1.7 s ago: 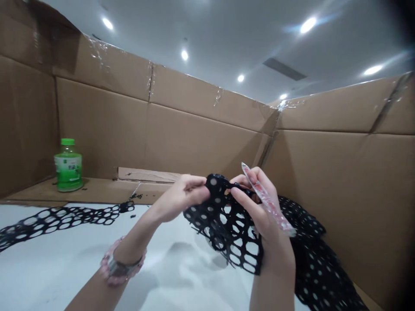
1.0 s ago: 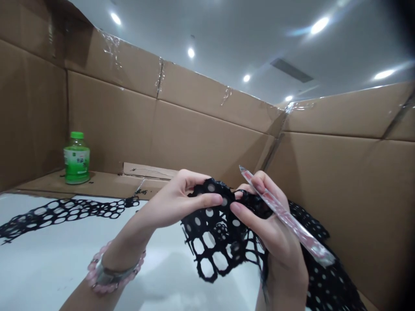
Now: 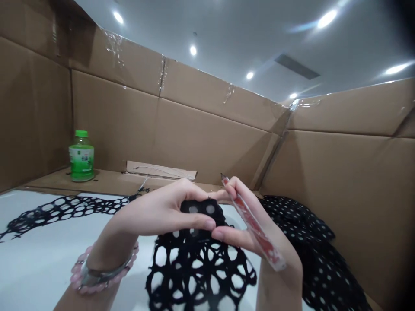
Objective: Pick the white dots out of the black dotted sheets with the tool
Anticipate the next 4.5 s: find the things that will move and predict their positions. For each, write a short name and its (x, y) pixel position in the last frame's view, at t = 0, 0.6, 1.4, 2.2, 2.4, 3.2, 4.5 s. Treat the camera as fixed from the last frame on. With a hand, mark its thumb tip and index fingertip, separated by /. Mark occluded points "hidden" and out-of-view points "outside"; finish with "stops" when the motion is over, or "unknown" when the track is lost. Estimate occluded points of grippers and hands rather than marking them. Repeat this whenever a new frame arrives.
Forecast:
black perforated dotted sheet: (201, 255) (192, 245) (215, 224) (277, 245) (251, 242) (225, 225) (254, 238)
red craft knife in clear wrap: (252, 221) (244, 214) (266, 215) (322, 220) (302, 212) (274, 202) (304, 206)
left hand: (218, 227)/(214, 224) (199, 226)/(191, 225) (224, 186)/(216, 187) (236, 213)/(233, 211) (228, 177)/(231, 193) (238, 192)/(217, 185) (235, 188)/(235, 197)
right hand: (214, 239)/(238, 208) (198, 223)/(225, 200) (223, 187)/(249, 191) (275, 200)/(291, 195) (258, 194)/(272, 194) (232, 192)/(254, 190) (263, 193)/(276, 191)

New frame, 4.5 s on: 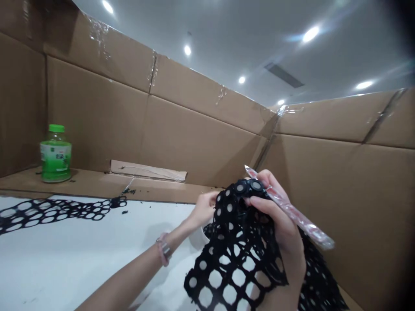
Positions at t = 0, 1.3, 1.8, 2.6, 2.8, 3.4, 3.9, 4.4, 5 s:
black perforated dotted sheet: (240, 242) (223, 227) (264, 233) (235, 237) (231, 226) (226, 229) (262, 232) (236, 247) (203, 219)
red craft knife in clear wrap: (288, 208) (281, 213) (335, 223) (268, 205) (269, 208) (271, 209) (316, 217) (264, 202) (270, 195)
small black ring with white dot: hidden (229, 176) (203, 173) hidden hidden hidden hidden hidden hidden
small black ring with white dot: hidden hidden hidden (219, 177) (220, 179) (223, 182) (201, 175) hidden hidden
left hand: (224, 190)/(223, 199) (229, 193)/(221, 193) (205, 174)/(207, 177) (222, 181)/(210, 193) (220, 182)/(211, 191) (220, 179)/(224, 185) (204, 172)/(204, 177) (225, 201)/(222, 212) (206, 176)/(196, 188)
right hand: (250, 195)/(262, 193) (230, 189)/(262, 195) (276, 191)/(288, 194) (235, 189)/(253, 191) (225, 190)/(252, 192) (229, 184)/(255, 191) (270, 189)/(282, 190) (230, 194)/(251, 193) (270, 172)/(248, 169)

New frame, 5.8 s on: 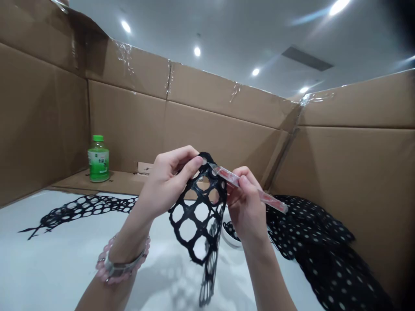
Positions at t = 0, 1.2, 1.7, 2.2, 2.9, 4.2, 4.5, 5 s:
black perforated dotted sheet: (202, 212) (223, 216) (223, 221) (223, 220) (217, 216) (218, 215) (219, 215) (210, 213)
red craft knife in clear wrap: (250, 187) (264, 232) (285, 208) (288, 215) (282, 223) (279, 209) (286, 226) (281, 215)
left hand: (203, 159)/(199, 173) (210, 170)/(207, 181) (214, 170)/(207, 181) (209, 168)/(207, 178) (206, 167)/(195, 182) (207, 167)/(202, 173) (206, 169)/(202, 178) (198, 163)/(195, 171)
right hand: (237, 174)/(234, 185) (238, 190)/(235, 203) (262, 179)/(256, 204) (258, 183)/(253, 205) (245, 189)/(242, 211) (255, 182)/(251, 208) (244, 189)/(237, 208) (245, 187)/(240, 207)

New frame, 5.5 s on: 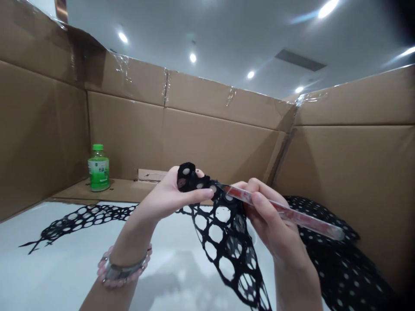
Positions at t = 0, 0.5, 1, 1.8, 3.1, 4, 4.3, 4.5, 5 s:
black perforated dotted sheet: (224, 226) (219, 225) (220, 231) (207, 222) (211, 225) (208, 220) (208, 221) (205, 219) (209, 221)
red craft knife in clear wrap: (279, 211) (283, 213) (291, 237) (281, 210) (280, 229) (278, 211) (275, 209) stops
left hand: (215, 192)/(202, 189) (209, 185)/(198, 179) (211, 186)/(203, 192) (204, 173)/(198, 176) (206, 182)/(195, 192) (215, 181)/(204, 179) (212, 185)/(205, 188) (207, 179)/(200, 183) (207, 181)/(201, 185)
right hand: (250, 189)/(250, 213) (252, 190)/(250, 213) (243, 200)/(241, 219) (252, 192)/(251, 214) (238, 197)/(238, 217) (246, 188)/(245, 207) (246, 191)/(247, 210) (244, 189)/(244, 209) (246, 190)/(249, 211)

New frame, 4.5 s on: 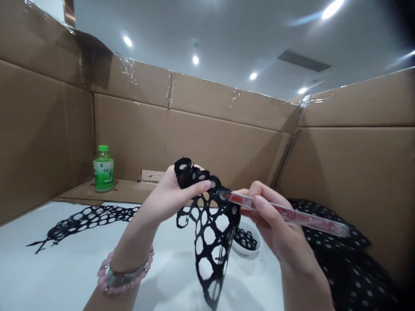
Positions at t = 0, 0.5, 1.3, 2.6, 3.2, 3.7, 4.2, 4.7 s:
black perforated dotted sheet: (212, 223) (216, 225) (219, 238) (232, 234) (228, 238) (231, 237) (227, 240) (226, 241)
red craft knife in clear wrap: (283, 213) (285, 214) (271, 254) (304, 224) (312, 256) (304, 235) (300, 226) (304, 229)
left hand: (214, 182)/(207, 186) (214, 184)/(207, 187) (220, 187)/(219, 189) (218, 189)/(213, 192) (218, 189)/(213, 194) (214, 186)/(208, 191) (226, 203)/(218, 199) (218, 194)/(212, 196)
right hand: (252, 193)/(252, 214) (255, 194)/(257, 215) (243, 205)/(239, 221) (265, 198)/(268, 224) (254, 210)/(261, 234) (255, 200)/(257, 223) (269, 200)/(270, 225) (264, 201)/(268, 225)

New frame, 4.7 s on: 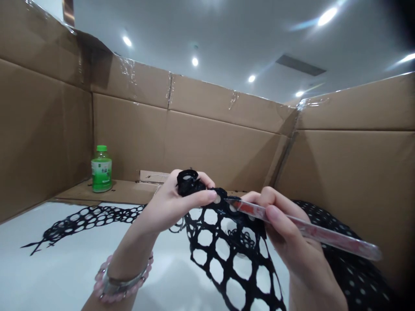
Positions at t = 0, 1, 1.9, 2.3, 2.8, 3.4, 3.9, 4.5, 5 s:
black perforated dotted sheet: (226, 240) (220, 226) (227, 258) (221, 247) (216, 247) (204, 230) (211, 241) (206, 245) (195, 233)
red craft knife in clear wrap: (300, 227) (276, 255) (283, 217) (288, 220) (298, 230) (269, 255) (299, 229) (299, 231) (288, 257)
left hand: (218, 194)/(211, 196) (218, 189)/(212, 195) (230, 213)/(229, 215) (224, 202)/(220, 205) (215, 200)/(212, 193) (217, 196)/(213, 201) (222, 197)/(218, 200) (221, 198)/(217, 205) (214, 192)/(212, 197)
right hand: (262, 201)/(265, 224) (248, 212)/(246, 232) (257, 200)/(260, 218) (260, 205)/(265, 222) (255, 203)/(264, 226) (239, 214)/(243, 234) (261, 206)/(266, 226) (266, 208)/(275, 230) (249, 214)/(251, 237)

